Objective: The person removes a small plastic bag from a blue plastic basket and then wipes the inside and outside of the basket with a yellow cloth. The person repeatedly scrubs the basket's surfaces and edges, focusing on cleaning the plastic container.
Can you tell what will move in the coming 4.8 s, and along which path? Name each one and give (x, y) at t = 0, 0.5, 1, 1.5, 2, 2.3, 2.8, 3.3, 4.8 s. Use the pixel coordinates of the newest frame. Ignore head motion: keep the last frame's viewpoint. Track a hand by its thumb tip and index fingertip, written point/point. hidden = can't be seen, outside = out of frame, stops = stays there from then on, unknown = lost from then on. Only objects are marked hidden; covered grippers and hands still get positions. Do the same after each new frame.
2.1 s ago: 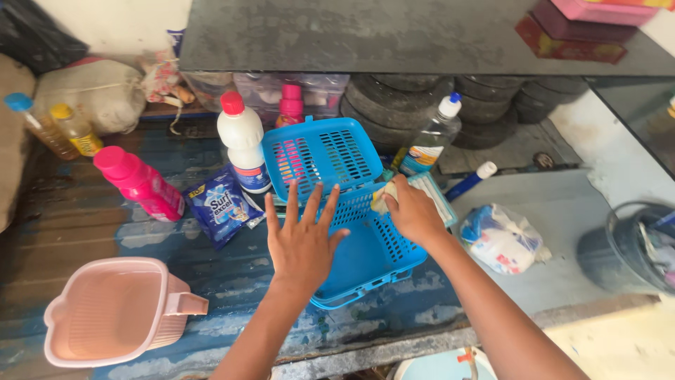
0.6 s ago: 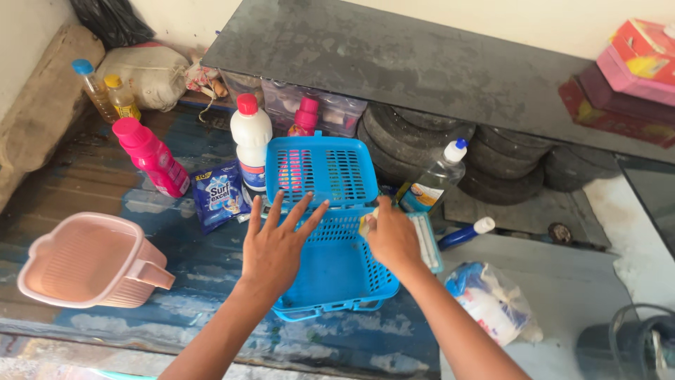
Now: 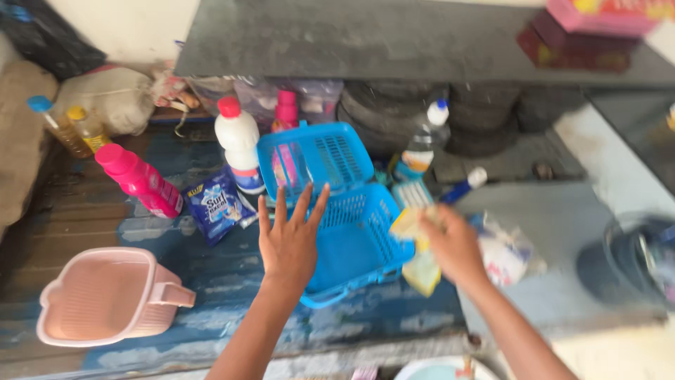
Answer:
blue plastic basket with lid: (337, 220) (339, 225) (340, 225) (335, 231) (333, 222) (341, 222) (344, 224) (350, 230) (341, 224)
yellow cloth: (417, 241) (380, 212) (397, 236) (380, 206) (395, 242) (383, 204) (383, 204) (402, 262) (305, 231)
left hand: (303, 224)/(327, 184) (306, 227)/(328, 185) (304, 233)/(323, 187) (304, 232)/(324, 195) (319, 229)/(326, 189) (322, 230)/(328, 189) (328, 230)/(335, 191) (324, 228)/(339, 192) (270, 206)/(263, 196)
right hand: (419, 221)/(421, 217) (375, 214)/(380, 204) (395, 240)/(408, 232) (380, 206)/(397, 196) (393, 246)/(411, 229) (382, 210)/(397, 195) (386, 209)/(396, 190) (411, 267)/(421, 261) (392, 238)/(407, 199)

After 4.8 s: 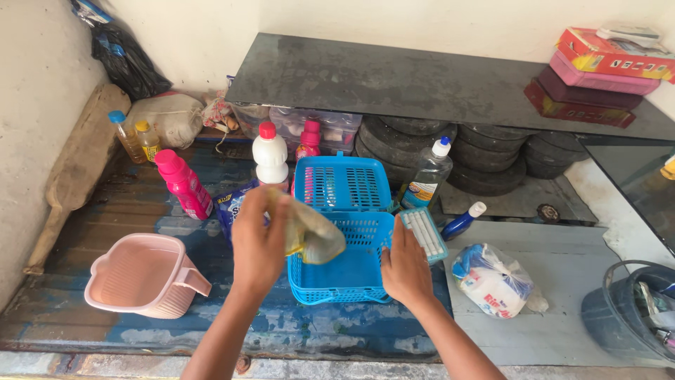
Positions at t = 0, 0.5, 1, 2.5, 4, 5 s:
blue plastic basket with lid: (342, 234) (340, 236) (343, 236) (350, 254) (341, 233) (347, 233)
yellow cloth: (306, 229) (315, 256) (311, 251) (330, 233) (352, 285) (326, 290)
left hand: (279, 205)/(274, 198) (301, 247)/(281, 228) (300, 247)/(287, 248) (310, 227)/(313, 226) (292, 241)/(289, 223) (298, 248)/(290, 230)
right hand: (386, 249)/(402, 216) (390, 256)/(399, 216) (398, 259)/(403, 221) (386, 242)/(408, 220) (355, 293)/(358, 279) (334, 296)/(330, 286)

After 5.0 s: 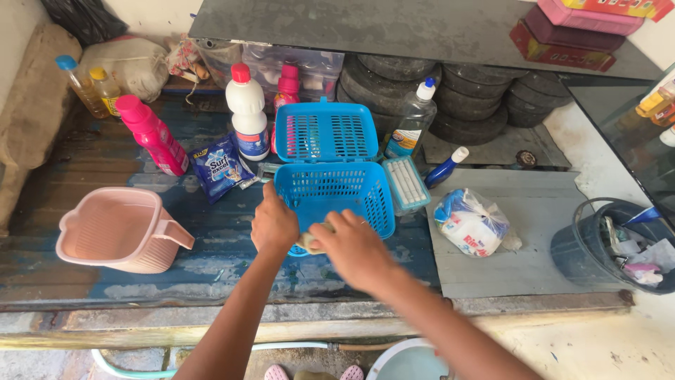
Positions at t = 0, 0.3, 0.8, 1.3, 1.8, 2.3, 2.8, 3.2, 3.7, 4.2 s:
yellow cloth: (312, 241) (360, 233) (357, 233) (384, 188) (375, 173) (378, 166) (379, 168) (390, 206) (388, 197) (412, 164)
left hand: (281, 201)/(272, 183) (278, 204)/(268, 184) (279, 200)/(269, 179) (334, 197)/(297, 160) (337, 206)/(306, 161) (338, 208)/(315, 163) (339, 213)/(321, 169) (338, 217)/(320, 170) (332, 222)/(323, 167) (316, 204)/(291, 155)
right hand: (321, 246)/(316, 236) (368, 234)/(362, 227) (373, 231)/(355, 228) (382, 198)/(395, 182) (375, 181)/(387, 165) (376, 173)/(389, 164) (380, 176)/(392, 167) (391, 216)/(402, 203) (390, 205)/(398, 187) (415, 171)/(419, 137)

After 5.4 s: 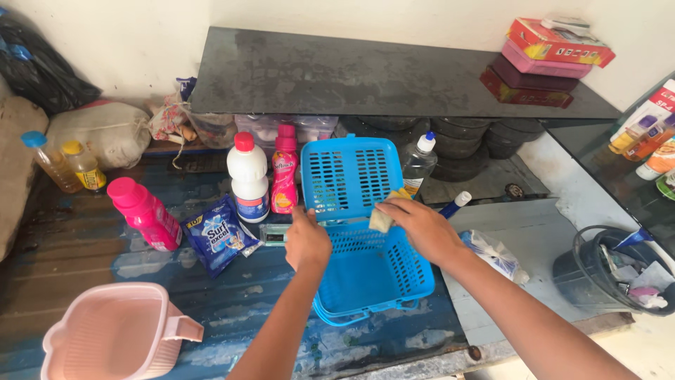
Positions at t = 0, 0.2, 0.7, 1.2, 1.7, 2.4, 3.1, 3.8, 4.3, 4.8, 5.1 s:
blue plastic basket with lid: (362, 239) (358, 236) (364, 236) (369, 239) (371, 233) (373, 241) (375, 246) (376, 237) stops
yellow cloth: (387, 212) (371, 208) (391, 207) (388, 208) (378, 211) (362, 215) (394, 208) (362, 158) (385, 168) (347, 184) (374, 142)
left hand: (308, 212)/(302, 212) (311, 209)/(305, 207) (312, 209)/(306, 209) (318, 210)/(312, 209) (318, 208)/(312, 209) (324, 213)/(310, 207) (314, 176)/(326, 200) (320, 159)/(333, 160) (311, 160)/(328, 160) stops
right hand: (400, 224)/(377, 207) (384, 231)/(357, 210) (404, 222)/(378, 205) (405, 228)/(375, 208) (379, 235)/(361, 211) (383, 217)/(368, 202) (409, 218)/(392, 202) (362, 157)/(369, 148) (393, 187)/(387, 169) (362, 205)/(348, 191) (380, 155)/(377, 138)

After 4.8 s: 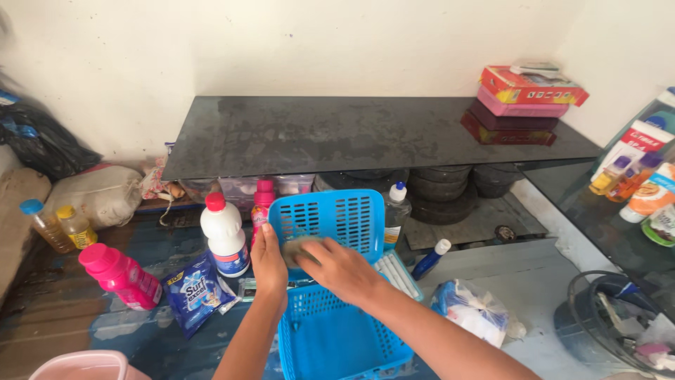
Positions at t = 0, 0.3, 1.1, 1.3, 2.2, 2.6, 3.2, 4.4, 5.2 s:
blue plastic basket with lid: (332, 293) (336, 298) (323, 304) (325, 303) (322, 309) (321, 309) (319, 300) (307, 316) (306, 310)
yellow cloth: (298, 250) (323, 208) (347, 239) (287, 260) (344, 220) (286, 261) (326, 217) (344, 317) (309, 331)
left hand: (265, 226)/(286, 228) (264, 231)/(285, 228) (247, 239)/(265, 233) (252, 236)/(269, 231) (247, 237)/(264, 234) (250, 234)/(272, 230) (256, 233)/(275, 234) (256, 294)/(251, 285) (254, 306)/(261, 296)
right hand: (315, 270)/(300, 257) (330, 220)/(324, 204) (347, 251)/(342, 243) (300, 272)/(292, 262) (353, 242)/(343, 226) (304, 268)/(292, 257) (336, 223)/(328, 213) (351, 320)/(345, 310) (322, 327)/(311, 308)

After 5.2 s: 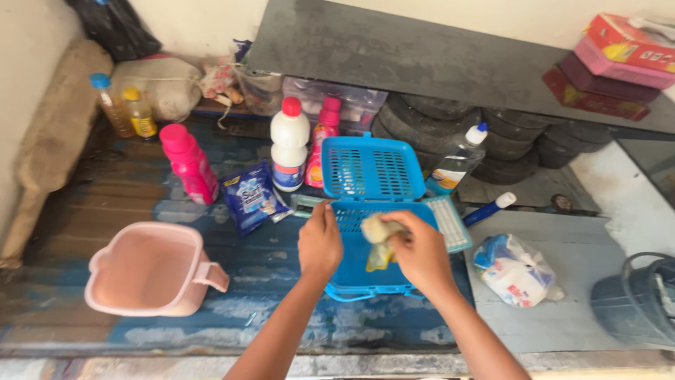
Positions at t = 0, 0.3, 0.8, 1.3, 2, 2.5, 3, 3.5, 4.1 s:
blue plastic basket with lid: (374, 220) (389, 216) (397, 221) (403, 228) (402, 221) (405, 212) (402, 216) stops
yellow cloth: (380, 236) (356, 252) (405, 273) (383, 286) (379, 293) (431, 269) (444, 273) (476, 267) (454, 247)
left hand: (327, 204)/(330, 199) (334, 196)/(334, 199) (353, 199)/(350, 203) (358, 205)/(354, 206) (356, 201)/(350, 202) (401, 227)/(363, 188) (386, 226)/(359, 190) (380, 228)/(359, 193) (380, 228)/(356, 194)
right hand: (393, 235)/(385, 216) (354, 248)/(346, 236) (415, 266)/(393, 268) (389, 282)/(376, 276) (384, 311)/(375, 293) (434, 280)/(424, 266) (446, 282)/(437, 267) (478, 275)/(479, 257) (447, 254)/(458, 246)

